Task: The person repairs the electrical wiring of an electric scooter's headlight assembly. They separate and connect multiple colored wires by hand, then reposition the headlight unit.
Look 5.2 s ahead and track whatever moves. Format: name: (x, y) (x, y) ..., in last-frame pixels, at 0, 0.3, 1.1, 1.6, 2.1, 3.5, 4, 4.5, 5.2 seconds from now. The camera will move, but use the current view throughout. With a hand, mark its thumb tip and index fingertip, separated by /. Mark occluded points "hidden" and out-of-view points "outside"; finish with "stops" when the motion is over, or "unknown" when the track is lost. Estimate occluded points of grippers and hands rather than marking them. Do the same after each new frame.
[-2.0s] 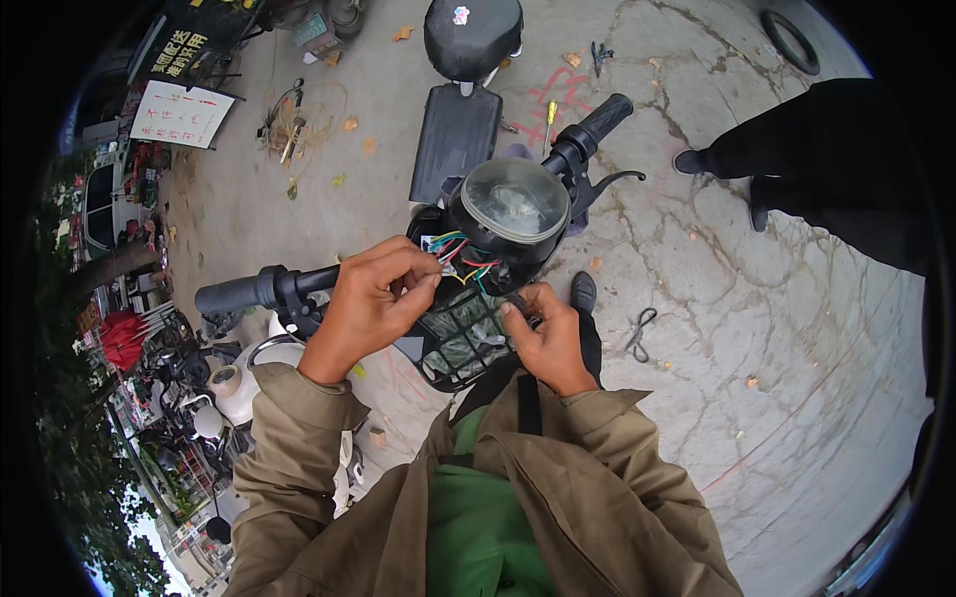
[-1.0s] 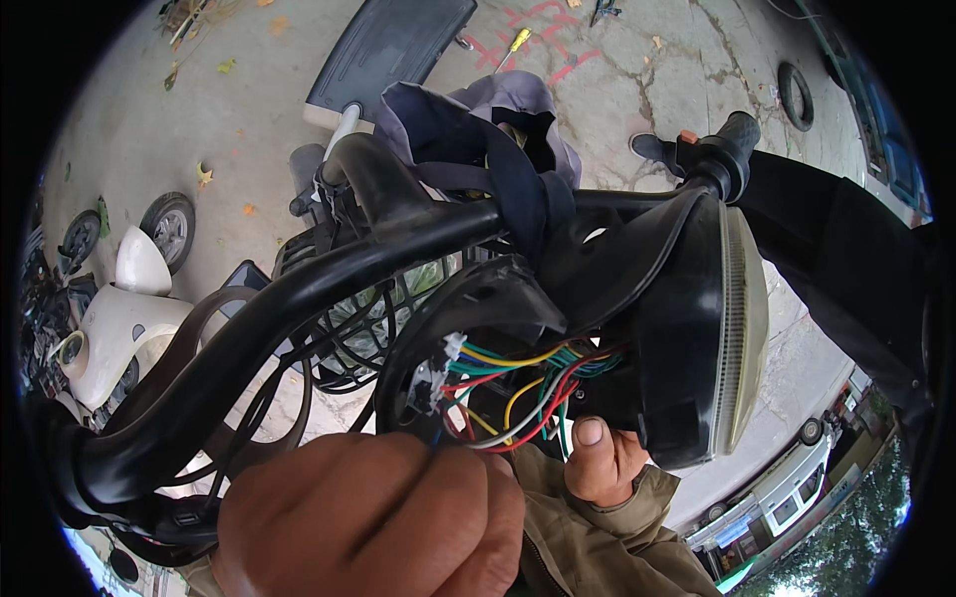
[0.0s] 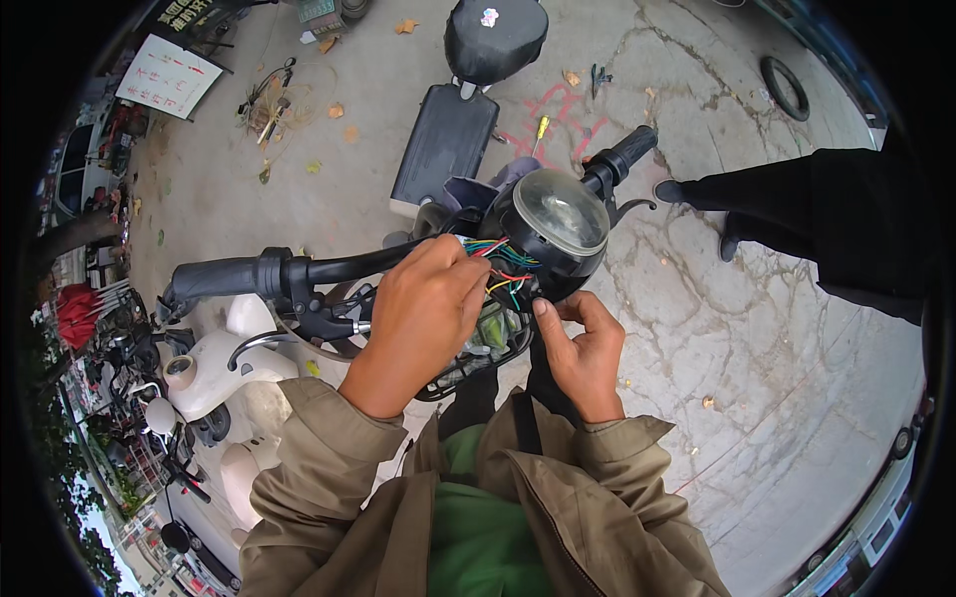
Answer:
left hand: (480, 283)/(480, 270) (481, 276)/(487, 261) (487, 272)/(494, 257) (483, 273)/(492, 256) (452, 274)/(471, 236) (444, 290)/(443, 279) (464, 291)/(467, 278) (459, 291)/(471, 269) (456, 286)/(478, 273)
right hand: (538, 306)/(556, 309) (537, 304)/(551, 308) (531, 304)/(546, 307) (533, 306)/(547, 305) (518, 313)/(535, 301) (539, 303)/(549, 288) (515, 302)/(521, 279) (511, 302)/(514, 279) (522, 299)/(519, 278)

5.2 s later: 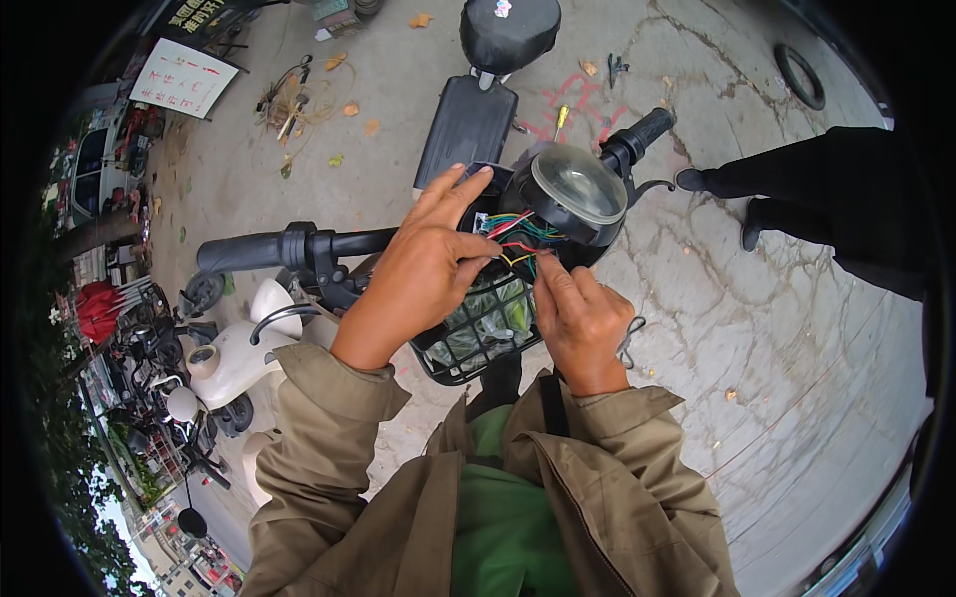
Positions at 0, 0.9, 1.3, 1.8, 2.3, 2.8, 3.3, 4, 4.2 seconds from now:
left hand: (478, 262)/(499, 249) (480, 241)/(488, 223) (487, 249)/(489, 228) (495, 247)/(494, 231) (491, 249)/(492, 233) (489, 253)/(495, 234) stops
right hand: (544, 276)/(540, 254) (540, 275)/(536, 253) (531, 270)/(534, 253) (527, 260)/(530, 249) stops

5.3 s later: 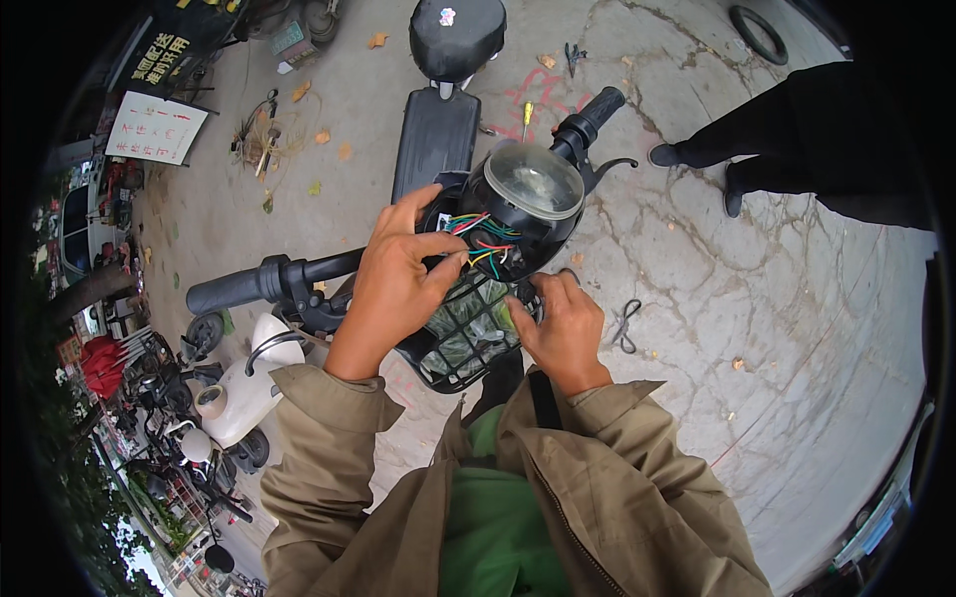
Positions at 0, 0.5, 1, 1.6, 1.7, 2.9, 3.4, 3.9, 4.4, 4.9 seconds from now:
right hand: (510, 301)/(533, 283) (526, 291)/(522, 292) (531, 283)/(505, 301) (510, 301)/(508, 299) (507, 302)/(511, 297) (507, 297)/(502, 297) (507, 298)/(514, 290) (505, 299)/(511, 295) (515, 291)/(505, 294) (516, 290)/(506, 295)

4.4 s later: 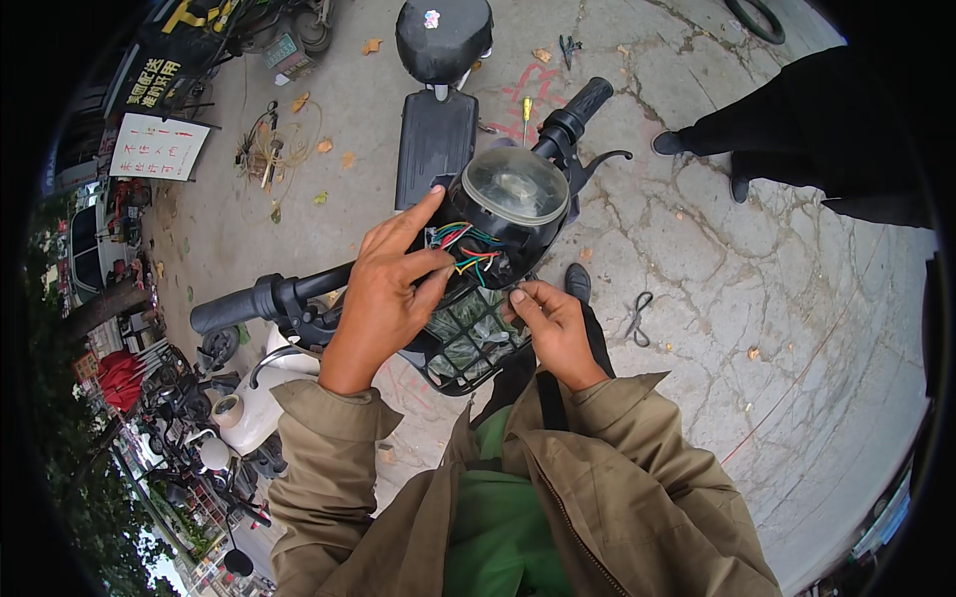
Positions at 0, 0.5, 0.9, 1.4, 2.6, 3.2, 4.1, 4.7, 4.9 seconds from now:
left hand: (445, 273)/(444, 264) (430, 271)/(435, 257) (427, 266)/(429, 252) (430, 252)/(432, 235) (450, 263)/(450, 248) stops
right hand: (511, 294)/(503, 298) (512, 293)/(503, 299) (521, 309)/(532, 298) (480, 274)/(482, 257) (486, 261)/(485, 258) stops

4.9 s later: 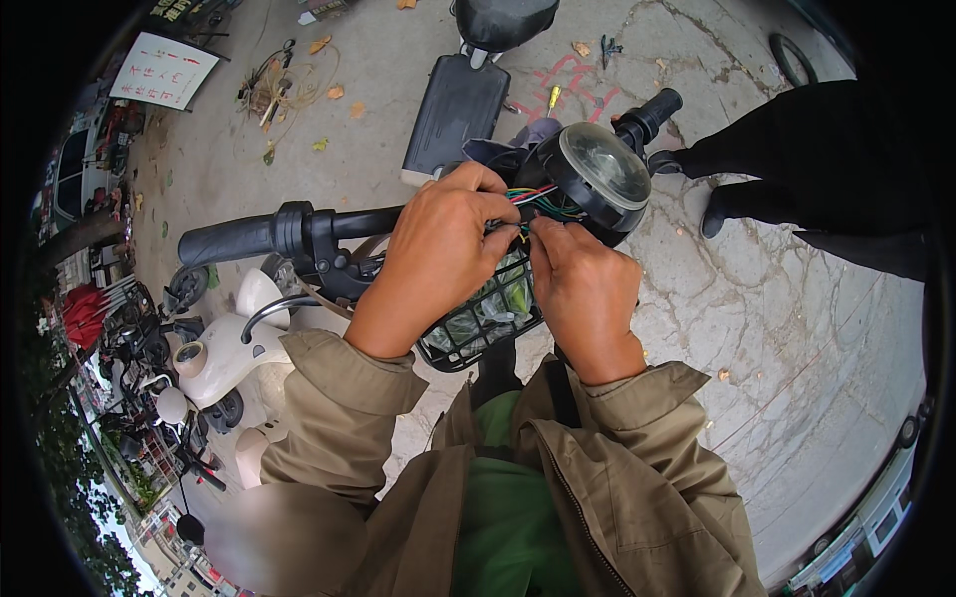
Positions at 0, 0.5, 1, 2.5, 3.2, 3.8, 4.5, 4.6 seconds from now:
left hand: (502, 232)/(505, 212) (503, 230)/(510, 214) (491, 229)/(493, 214) (498, 220)/(490, 216) (507, 207)/(497, 206) (512, 221)/(515, 210) stops
right hand: (540, 238)/(539, 233) (532, 236)/(539, 226) (536, 239)/(546, 226) (536, 236)/(547, 230) (543, 224)/(549, 232) stops

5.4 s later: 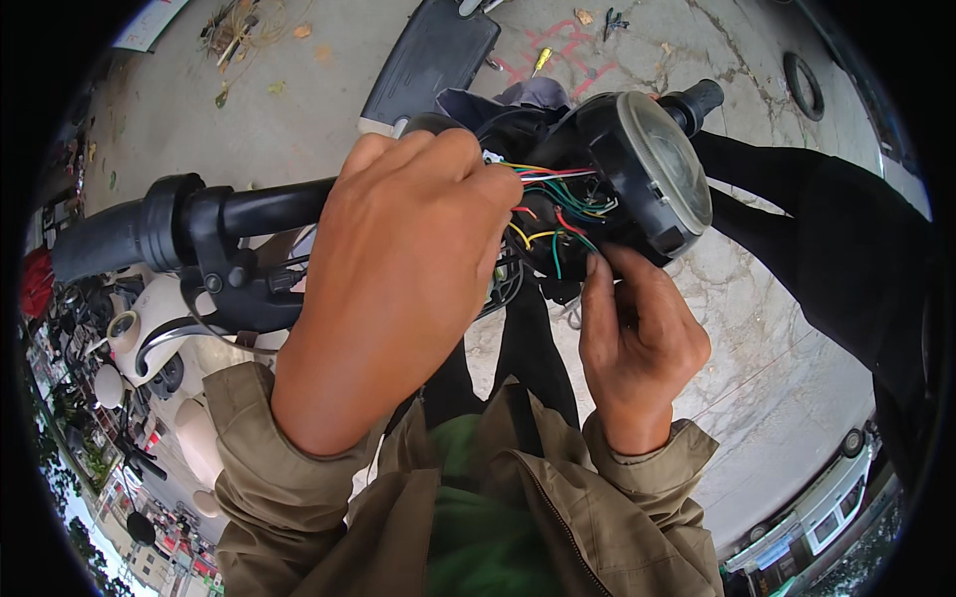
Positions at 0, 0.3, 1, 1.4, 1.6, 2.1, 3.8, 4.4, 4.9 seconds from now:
bundle of colored wires: (553, 206) (571, 204) (551, 210) (543, 223) (544, 237) (544, 248) (539, 240) (541, 234) (537, 232)
left hand: (486, 216)/(490, 202) (497, 224)/(507, 204) (494, 251)/(499, 214) (492, 274)/(500, 220) (500, 278)/(510, 221) (509, 280)/(512, 242) (496, 271)/(511, 224) stops
right hand: (592, 262)/(608, 252) (611, 265)/(625, 259) (595, 302)/(600, 278) (583, 310)/(577, 290) (578, 333)/(574, 305) (580, 348)/(582, 318) (585, 334)/(588, 306) (594, 312)/(598, 287) (600, 308)/(605, 275)

